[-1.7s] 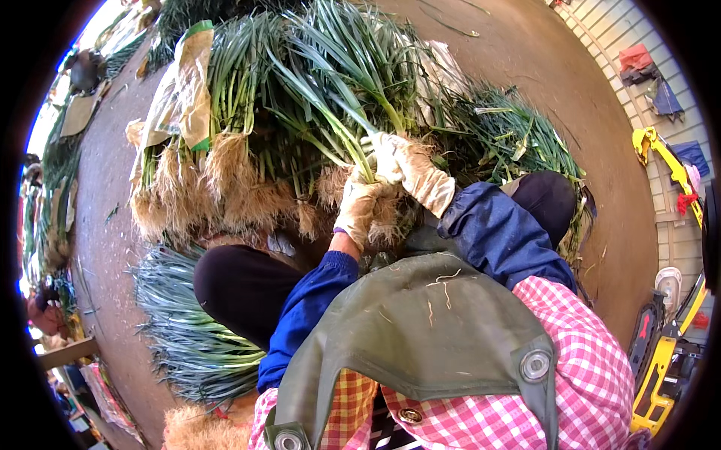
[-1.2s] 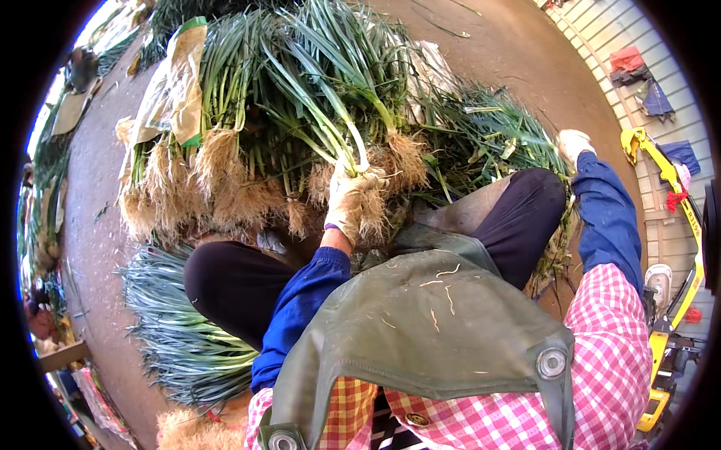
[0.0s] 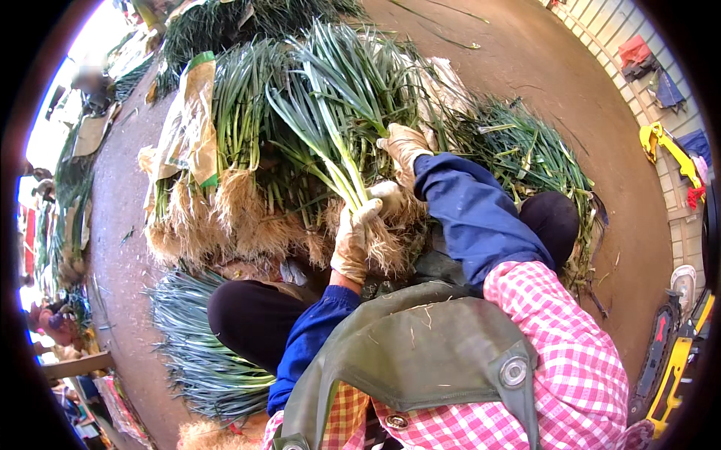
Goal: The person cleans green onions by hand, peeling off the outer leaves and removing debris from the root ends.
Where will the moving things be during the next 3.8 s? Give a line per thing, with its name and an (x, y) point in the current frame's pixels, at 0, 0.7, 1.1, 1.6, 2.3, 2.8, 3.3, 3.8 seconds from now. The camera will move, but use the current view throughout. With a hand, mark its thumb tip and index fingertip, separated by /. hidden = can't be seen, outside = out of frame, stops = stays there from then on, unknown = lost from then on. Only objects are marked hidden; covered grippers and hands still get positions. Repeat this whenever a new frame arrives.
bunch of green onions: (347, 180) (338, 189) (344, 185) (355, 183) (351, 181) (338, 184) (342, 185) (327, 184)
single green onion: (383, 130) (359, 164) (364, 171) hidden hidden hidden hidden hidden
long green onion leaf: hidden hidden hidden hidden (282, 140) (402, 141) (500, 132) hidden
left hand: (376, 203)/(382, 186) (351, 209)/(355, 204) (373, 205)/(389, 196) (381, 204)/(391, 198) (384, 206)/(386, 207) (372, 207)/(373, 196) (364, 208)/(366, 196) (347, 222)/(354, 220)
right hand: (378, 142)/(393, 137) (329, 232)/(341, 226) (359, 143)/(355, 158) (352, 162)/(363, 166) (358, 172)/(361, 162) (440, 165)/(435, 158) (516, 150)/(521, 141) (326, 187)/(321, 187)

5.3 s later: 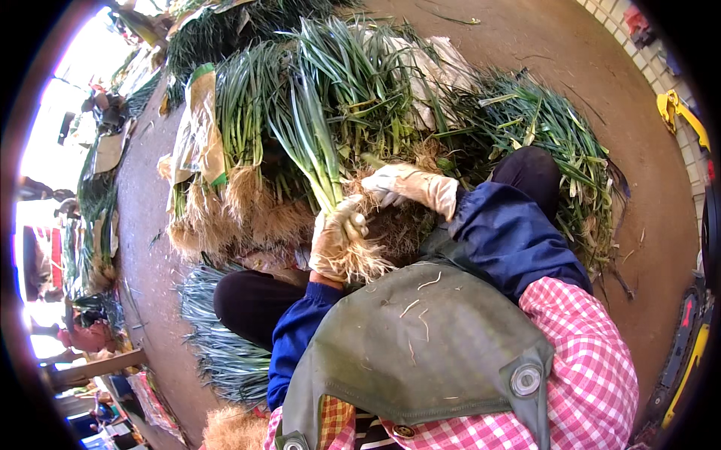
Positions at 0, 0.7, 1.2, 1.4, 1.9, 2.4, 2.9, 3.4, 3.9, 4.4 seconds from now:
bunch of green onions: (324, 182) (222, 192) (266, 190) (260, 192) (247, 208) (320, 196) (328, 194) (332, 189) (323, 192) (331, 189)
small clump of green onions: hidden (328, 162) (321, 150) (331, 136) (398, 40) (349, 151) (350, 139) (384, 108) stops
left hand: (349, 201)/(356, 198) (232, 225)/(235, 223) (292, 199)/(295, 195) (280, 197)/(285, 195) (274, 217)/(275, 208) (352, 203)/(357, 192) (358, 202)/(363, 202) (361, 199)/(366, 194) (354, 197)/(358, 191) (356, 194)/(369, 186)
right hand: (367, 184)/(365, 186) outside (354, 164)/(339, 137) (352, 155)/(355, 152) (438, 56)/(420, 53) (363, 174)/(359, 177) (361, 171)/(372, 173) (346, 146)/(349, 154) (345, 150)/(343, 156) (343, 150)/(352, 167)

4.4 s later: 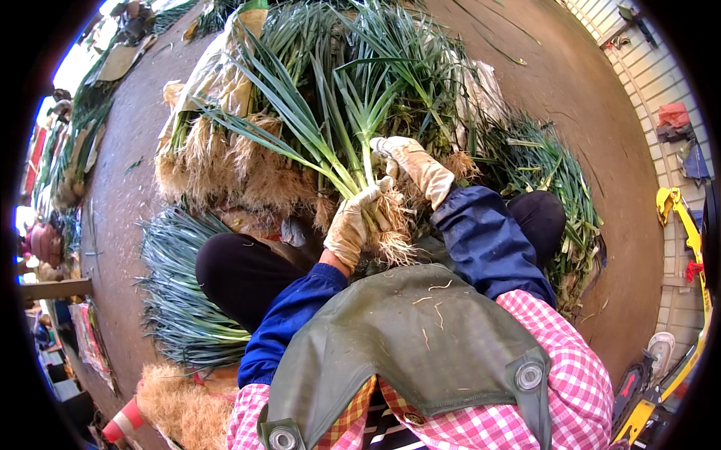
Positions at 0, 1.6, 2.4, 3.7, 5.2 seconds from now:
bunch of green onions: (349, 174) (349, 173) (342, 172) (363, 168) (360, 168)
single green onion: hidden hidden (409, 111) (374, 148) hidden
left hand: (375, 188)/(388, 183) (373, 191)/(377, 184) (373, 188)/(380, 183) (381, 192)/(388, 182) (355, 174)/(375, 182)
right hand: (375, 139)/(375, 159) (574, 147)/(568, 146) (410, 148)/(407, 154) (552, 152)/(550, 158) (370, 193)/(375, 189)

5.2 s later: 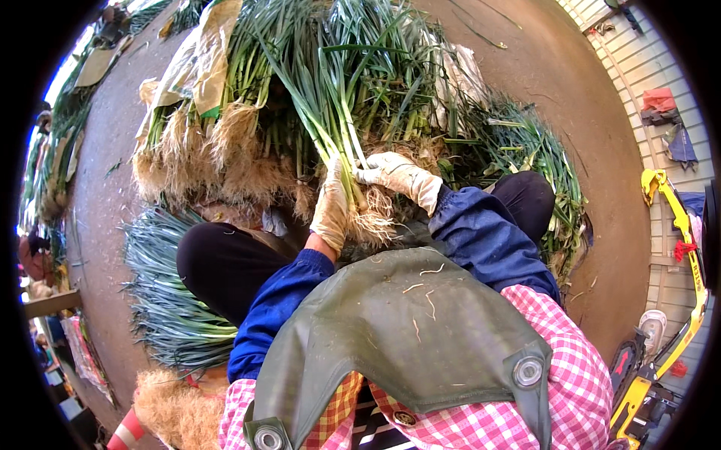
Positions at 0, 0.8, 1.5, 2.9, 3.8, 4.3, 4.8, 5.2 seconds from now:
bunch of green onions: (340, 152) (342, 145) (326, 143) (327, 148) (339, 153) (343, 155) stops
left hand: (335, 157)/(356, 165) (356, 178)/(366, 172) (342, 162)/(352, 157) (344, 167)/(357, 156) (359, 173)/(372, 166) (360, 179)/(369, 173) (361, 179)/(370, 176) (371, 181)/(369, 183)
right hand: (351, 176)/(356, 173) (378, 179)/(379, 177) (407, 173)/(407, 175) (548, 109)/(524, 113) (358, 111)/(347, 122) (353, 127)/(361, 140) (349, 128)/(364, 138) (358, 135)/(372, 138)

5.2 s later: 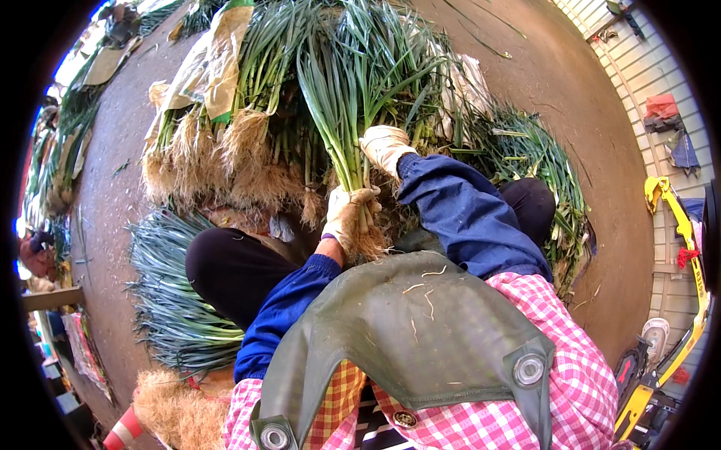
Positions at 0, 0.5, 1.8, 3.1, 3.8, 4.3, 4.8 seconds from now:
bunch of green onions: (349, 163) (340, 166) (350, 167) (343, 166) (340, 158) (319, 164) (237, 135)
left hand: (375, 190)/(373, 192) (363, 186)/(371, 185) (367, 192)/(376, 190) (363, 190)/(371, 189) (338, 180)/(348, 179) (342, 183)/(352, 181) (254, 144)/(277, 130)
right hand: (362, 145)/(376, 148) (356, 143)/(363, 145) (353, 159)/(358, 168) (346, 150)/(357, 151) (351, 180)/(349, 176) (370, 234)/(355, 231) (372, 152)/(368, 162)

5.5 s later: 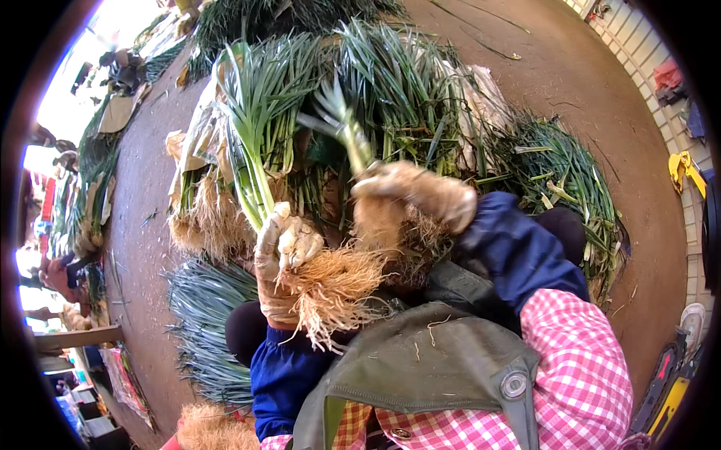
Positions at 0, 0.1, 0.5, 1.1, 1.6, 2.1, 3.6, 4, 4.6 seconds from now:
bunch of green onions: (259, 197) (262, 198) (357, 222) (373, 226) (372, 212) (374, 211) (358, 218) stops
small clump of green onions: (357, 148) (397, 129) (388, 186) hidden hidden hidden hidden hidden hidden
left hand: (271, 219)/(284, 209) (284, 212)/(297, 200) (379, 237)/(387, 230) (395, 245)/(400, 241) (391, 239)/(397, 233) (400, 242)/(408, 235) (373, 248)/(393, 240) (378, 245)/(393, 236) (397, 253)/(406, 247)
right hand: (361, 196)/(360, 205) (420, 185)/(408, 183) (403, 241)/(396, 237) (396, 223)/(387, 217) (422, 167)/(432, 166) (380, 195)/(384, 201) (384, 213)/(381, 210) (387, 209)/(385, 214) (393, 189)/(390, 199)

